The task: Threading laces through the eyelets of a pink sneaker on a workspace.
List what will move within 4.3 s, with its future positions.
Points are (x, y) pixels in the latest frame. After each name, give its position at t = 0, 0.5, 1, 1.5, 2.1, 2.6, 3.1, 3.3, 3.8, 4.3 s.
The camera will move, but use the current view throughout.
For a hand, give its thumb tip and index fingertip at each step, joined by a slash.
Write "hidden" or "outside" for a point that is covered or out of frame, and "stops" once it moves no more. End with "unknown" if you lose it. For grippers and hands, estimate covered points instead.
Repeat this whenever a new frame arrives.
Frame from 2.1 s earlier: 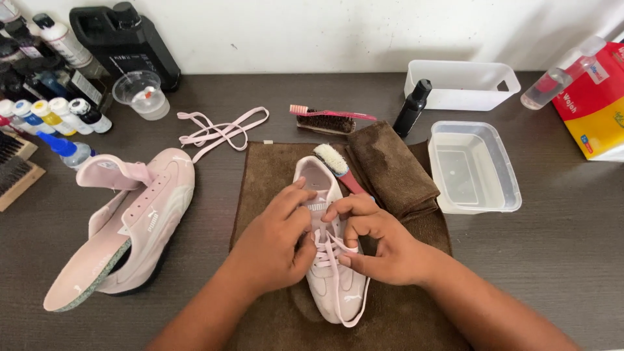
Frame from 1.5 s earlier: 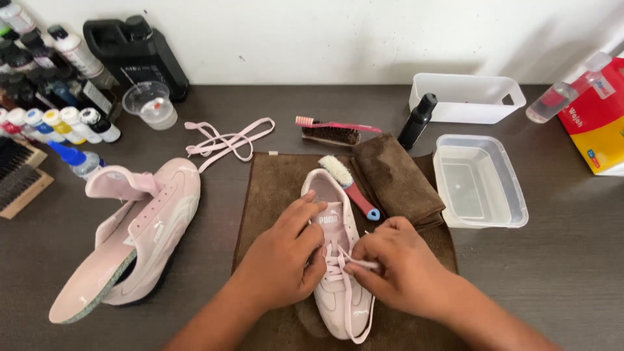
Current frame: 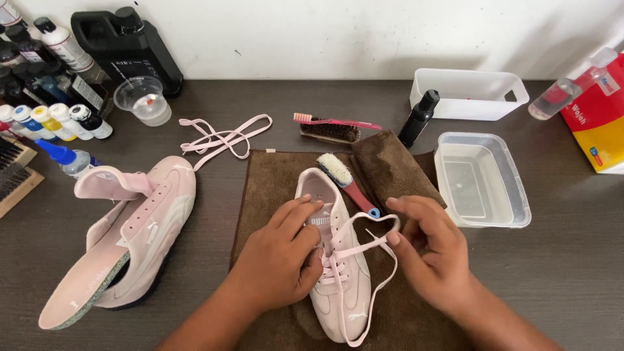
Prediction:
left hand: (316, 250)/(313, 242) (319, 249)/(316, 239) (317, 248)/(316, 241) (315, 250)/(313, 248) (318, 252)/(318, 245) (317, 253)/(317, 243) (323, 254)/(334, 236) (323, 256)/(337, 236) stops
right hand: (391, 234)/(392, 205) (351, 242)/(356, 242) (347, 249)/(342, 228) (392, 223)/(392, 223) (435, 200)/(435, 201) (368, 239)/(366, 211) (355, 242)/(360, 238) (362, 242)/(366, 242) (363, 243)/(369, 241) (394, 222)/(399, 225)

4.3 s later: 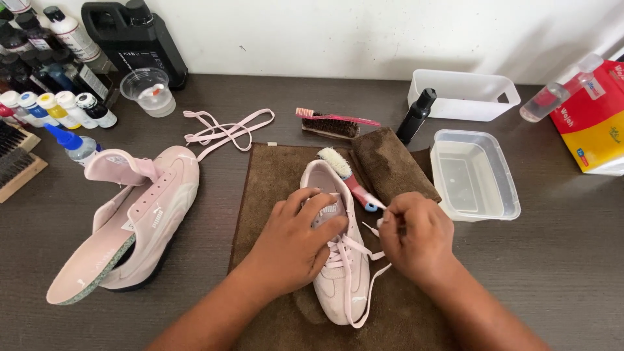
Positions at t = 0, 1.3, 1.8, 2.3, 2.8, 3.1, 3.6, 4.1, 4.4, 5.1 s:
left hand: (322, 244)/(340, 223) (329, 247)/(321, 237) (328, 241)/(323, 240) (331, 235)/(327, 238) (330, 240)/(327, 242) (333, 241)/(331, 234) (333, 238)/(330, 239) (326, 243)/(325, 248) (330, 248)/(329, 237) (327, 240)/(324, 248)
right hand: (393, 212)/(397, 214) (335, 274)/(331, 236) (336, 276)/(341, 238) (337, 276)/(340, 238) (337, 273)/(335, 229) (341, 255)/(341, 229) (341, 258)/(339, 230) (341, 258)/(340, 232) (343, 258)/(341, 231) (348, 263)/(342, 234)

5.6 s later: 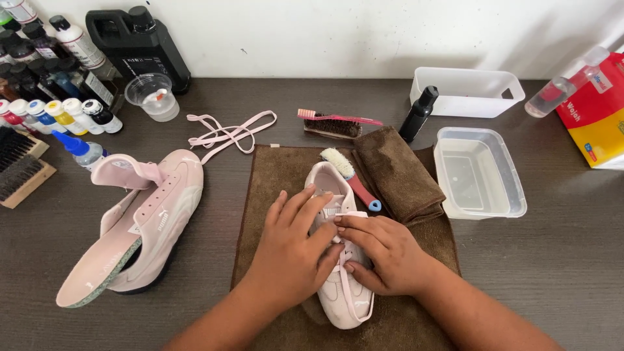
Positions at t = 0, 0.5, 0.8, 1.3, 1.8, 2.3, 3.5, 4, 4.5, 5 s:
left hand: (341, 245)/(331, 232) (333, 251)/(328, 258) (336, 258)/(341, 232) (339, 242)/(329, 243) (338, 259)/(336, 251) (323, 252)/(328, 245) (329, 253)/(323, 260) (331, 256)/(315, 250) (316, 259)/(314, 271) (342, 265)/(323, 246)
right hand: (347, 263)/(340, 233) (347, 263)/(343, 233) (347, 263)/(342, 231) (347, 263)/(343, 233) (348, 265)/(343, 235) (346, 266)/(340, 236) (350, 258)/(345, 235) (350, 262)/(340, 236) (345, 279)/(342, 234) (345, 280)/(340, 234)

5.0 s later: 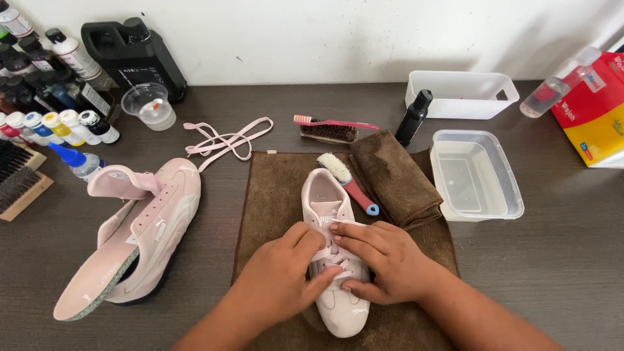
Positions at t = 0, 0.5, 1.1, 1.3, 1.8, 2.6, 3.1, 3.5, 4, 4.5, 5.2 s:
left hand: (340, 272)/(321, 252) (326, 255)/(311, 258) (325, 257)/(310, 247) (329, 263)/(310, 265) (305, 250)/(292, 254) (324, 249)/(318, 255) (321, 250)/(322, 253) (329, 263)/(322, 256) (319, 259)/(320, 258) (317, 265)/(326, 259) (320, 267)/(324, 263)

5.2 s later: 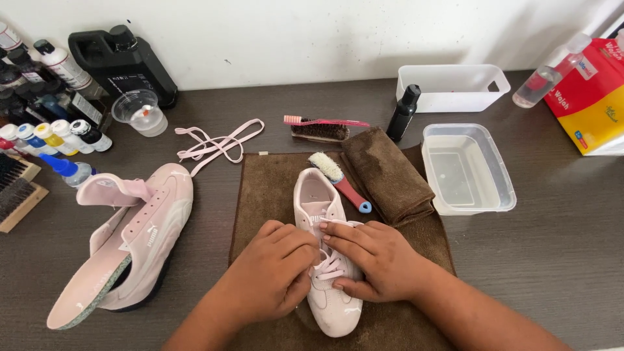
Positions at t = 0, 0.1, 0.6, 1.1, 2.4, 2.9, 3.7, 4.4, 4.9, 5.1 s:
pink shoelace: (328, 263) (327, 263) (328, 262) (326, 262) (327, 259) (317, 256) (321, 263) stops
left hand: (309, 267)/(313, 263) (313, 266)/(317, 263) (318, 258)/(309, 252) (313, 265)/(302, 269) (311, 258)/(312, 255) (281, 255)/(289, 266) (312, 254)/(298, 267) (297, 281)/(284, 287) (315, 260)/(292, 260) (310, 258)/(299, 266)

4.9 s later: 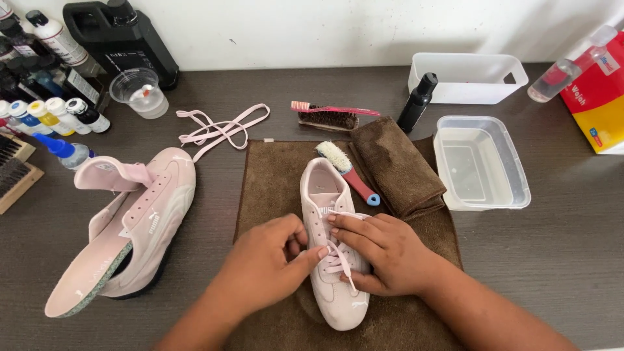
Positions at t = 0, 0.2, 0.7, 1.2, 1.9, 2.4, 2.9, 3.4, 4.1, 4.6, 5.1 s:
pink shoelace: (335, 257) (332, 256) (325, 253) (332, 254) (344, 248) (344, 247) (341, 248) (342, 246) (344, 259) stops
left hand: (322, 254)/(299, 252) (317, 252)/(306, 260) (273, 245)/(273, 257) (309, 244)/(302, 241) (337, 257)/(331, 245) (342, 254)/(330, 259) (352, 261)/(329, 255) (348, 251)/(336, 254) (342, 277)/(336, 274) (345, 258)/(328, 260) (339, 261)/(333, 265)
right hand: (343, 275)/(333, 233) (344, 276)/(333, 233) (341, 276)/(334, 232) (343, 279)/(337, 232) (358, 253)/(365, 250) (344, 293)/(345, 231) (341, 288)/(343, 230) stops

